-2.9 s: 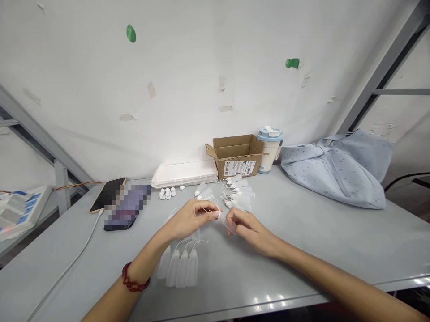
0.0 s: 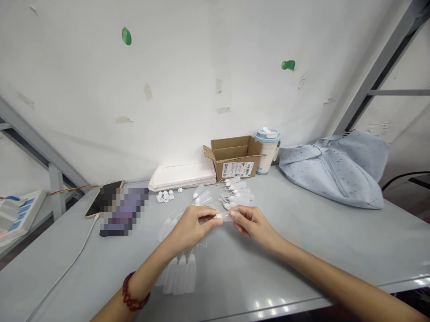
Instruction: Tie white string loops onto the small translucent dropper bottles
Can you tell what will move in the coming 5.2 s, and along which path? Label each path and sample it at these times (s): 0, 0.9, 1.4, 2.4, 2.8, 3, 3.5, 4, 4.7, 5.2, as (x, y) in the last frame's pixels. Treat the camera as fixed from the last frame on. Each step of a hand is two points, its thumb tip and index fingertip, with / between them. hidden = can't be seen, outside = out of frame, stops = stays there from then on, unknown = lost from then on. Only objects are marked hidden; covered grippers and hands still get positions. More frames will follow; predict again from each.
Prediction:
translucent dropper bottle: (227, 217) (229, 218) (237, 199) hidden hidden hidden hidden hidden hidden hidden
translucent dropper bottle: (190, 276) (190, 276) (190, 276) (190, 276) (192, 274) (201, 271) (217, 232) (223, 224) (231, 224) (233, 223)
small white bottle cap: (219, 216) (221, 219) (228, 194) hidden hidden hidden hidden hidden hidden hidden
small white bottle cap: hidden hidden hidden hidden hidden hidden (199, 197) (216, 211) (220, 214) (221, 215)
left hand: (222, 219)/(220, 229) (225, 220)/(215, 232) (182, 198)/(189, 199) (181, 197)/(187, 194) (183, 199)/(185, 200) (186, 202)/(186, 202) (201, 197)/(203, 200) (218, 210)/(219, 211) (222, 216)/(221, 212) (223, 215)/(224, 222)
right hand: (230, 211)/(239, 227) (231, 210)/(242, 223) (237, 198)/(234, 199) (205, 307)/(189, 273) (201, 311)/(192, 277) (200, 306)/(197, 277) (218, 249)/(211, 241) (225, 233)/(220, 233) (230, 219)/(231, 220) (231, 216)/(232, 217)

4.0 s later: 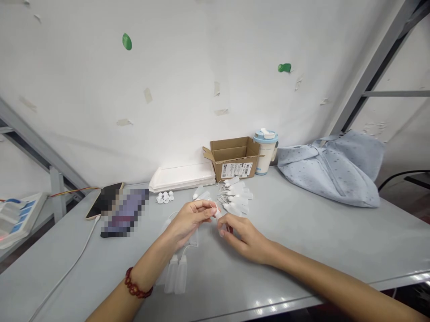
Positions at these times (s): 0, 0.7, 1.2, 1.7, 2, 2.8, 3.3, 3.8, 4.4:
translucent dropper bottle: (222, 224) (230, 223) (232, 222) (232, 222) (232, 221) (226, 216) (224, 218) (227, 216) (227, 217)
left hand: (217, 210)/(218, 211) (221, 215)/(220, 212) (222, 215)/(223, 222) (223, 212)/(219, 227) (223, 216)/(226, 221) (222, 216)/(221, 224) (223, 213)/(218, 230) (223, 215)/(222, 229) (223, 220)/(219, 232)
right hand: (224, 233)/(219, 233) (229, 219)/(230, 220) (230, 216)/(231, 216) (231, 216)/(231, 216) (231, 216)/(231, 215) (228, 211)/(228, 221) (227, 212)/(224, 220) (229, 208)/(227, 220) (230, 206)/(236, 225)

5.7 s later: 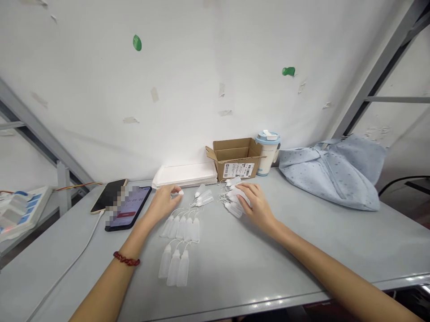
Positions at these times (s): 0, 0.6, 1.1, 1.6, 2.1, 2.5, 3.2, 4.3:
translucent dropper bottle: (196, 231) (199, 227) (219, 214) (217, 221) (221, 215) (222, 217) (224, 215) (224, 211)
small white bottle cap: (181, 192) (192, 194) (204, 209) (210, 215) (213, 211) stops
left hand: (181, 195)/(181, 193) (193, 196)/(193, 195) (206, 210)/(205, 212) (214, 216)/(214, 221) (214, 214)/(216, 211) (214, 205)/(209, 222) (219, 209)/(215, 221) (218, 207)/(216, 219)
right hand: (239, 197)/(233, 189) (198, 241)/(197, 235) (220, 226)/(214, 223) (228, 234)/(218, 236) (227, 217)/(225, 224) (226, 216)/(225, 223) (228, 212)/(229, 217) (225, 212)/(219, 209)

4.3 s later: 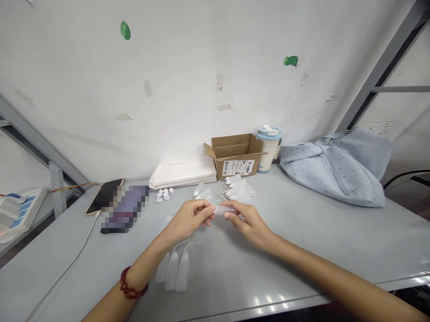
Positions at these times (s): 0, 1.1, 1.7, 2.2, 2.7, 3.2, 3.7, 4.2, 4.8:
translucent dropper bottle: (224, 210) (222, 212) (226, 214) (241, 188) hidden hidden hidden hidden hidden
translucent dropper bottle: (183, 272) (183, 272) (183, 272) (183, 272) (183, 272) (183, 272) (183, 272) (185, 272) (209, 229)
left hand: (218, 207)/(215, 219) (220, 213)/(213, 229) (222, 215)/(215, 229) (175, 185)/(182, 181) (162, 202)/(169, 195) (165, 201)/(169, 199) (176, 203)/(177, 205) (181, 201)/(179, 205) (201, 209)/(193, 208)
right hand: (225, 212)/(219, 209) (225, 209)/(223, 219) (226, 202)/(244, 215) (244, 179)/(247, 194) (239, 186)/(234, 179) (230, 202)/(226, 190) (200, 295)/(185, 268) (190, 302)/(185, 274) (210, 247)/(207, 239)

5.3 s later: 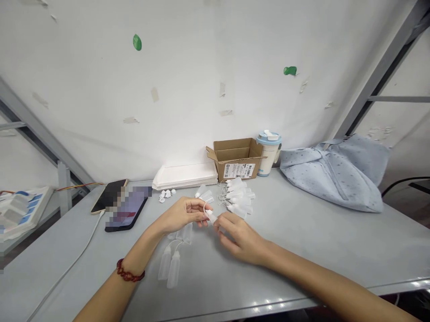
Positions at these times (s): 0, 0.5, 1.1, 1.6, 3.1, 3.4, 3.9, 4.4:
translucent dropper bottle: (214, 220) (220, 222) (227, 221) (228, 220) (229, 219) (221, 207) stops
small white bottle cap: (206, 214) (212, 215) (216, 215) (218, 214) (218, 214) (210, 207) stops
left hand: (209, 215)/(213, 213) (215, 218)/(215, 217) (218, 213)/(218, 221) (219, 215)/(220, 217) (220, 211)/(216, 226) (214, 201)/(212, 217) (216, 207)/(217, 207) (215, 202)/(213, 219)
right hand: (224, 235)/(215, 234) (228, 222)/(226, 224) (227, 216)/(227, 216) (228, 215)/(228, 214) (227, 212)/(229, 213) (224, 210)/(224, 206) (227, 204)/(227, 218) (226, 209)/(220, 207)

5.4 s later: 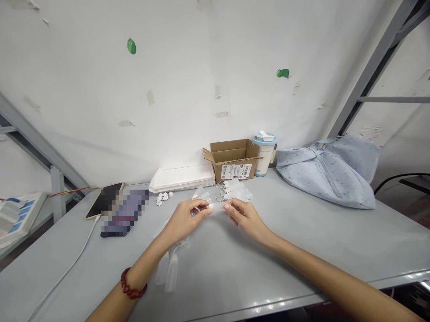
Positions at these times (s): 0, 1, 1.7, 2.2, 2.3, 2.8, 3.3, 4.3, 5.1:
translucent dropper bottle: (219, 207) (232, 196) hidden hidden hidden hidden hidden hidden hidden
translucent dropper bottle: hidden (187, 234) (187, 234) (189, 230) (193, 229) (205, 219) (207, 218) (221, 220) (223, 215)
small white bottle cap: hidden hidden (183, 199) (189, 200) (188, 200) (196, 210) (201, 214) (210, 216) (211, 212)
left hand: (210, 208)/(212, 209) (163, 206)/(164, 206) (189, 200)/(184, 200) (194, 201)/(189, 201) (195, 203)/(190, 201) (201, 214)/(198, 211) (205, 218)/(207, 213) (214, 221)/(212, 225) (215, 213)/(215, 219)
right hand: (225, 203)/(229, 216) (234, 198)/(228, 192) (213, 234)/(206, 225) (188, 244)/(186, 239) (191, 241)/(192, 238) (212, 229)/(206, 227) (217, 238)/(208, 238) (222, 215)/(224, 214) (222, 209)/(223, 210)

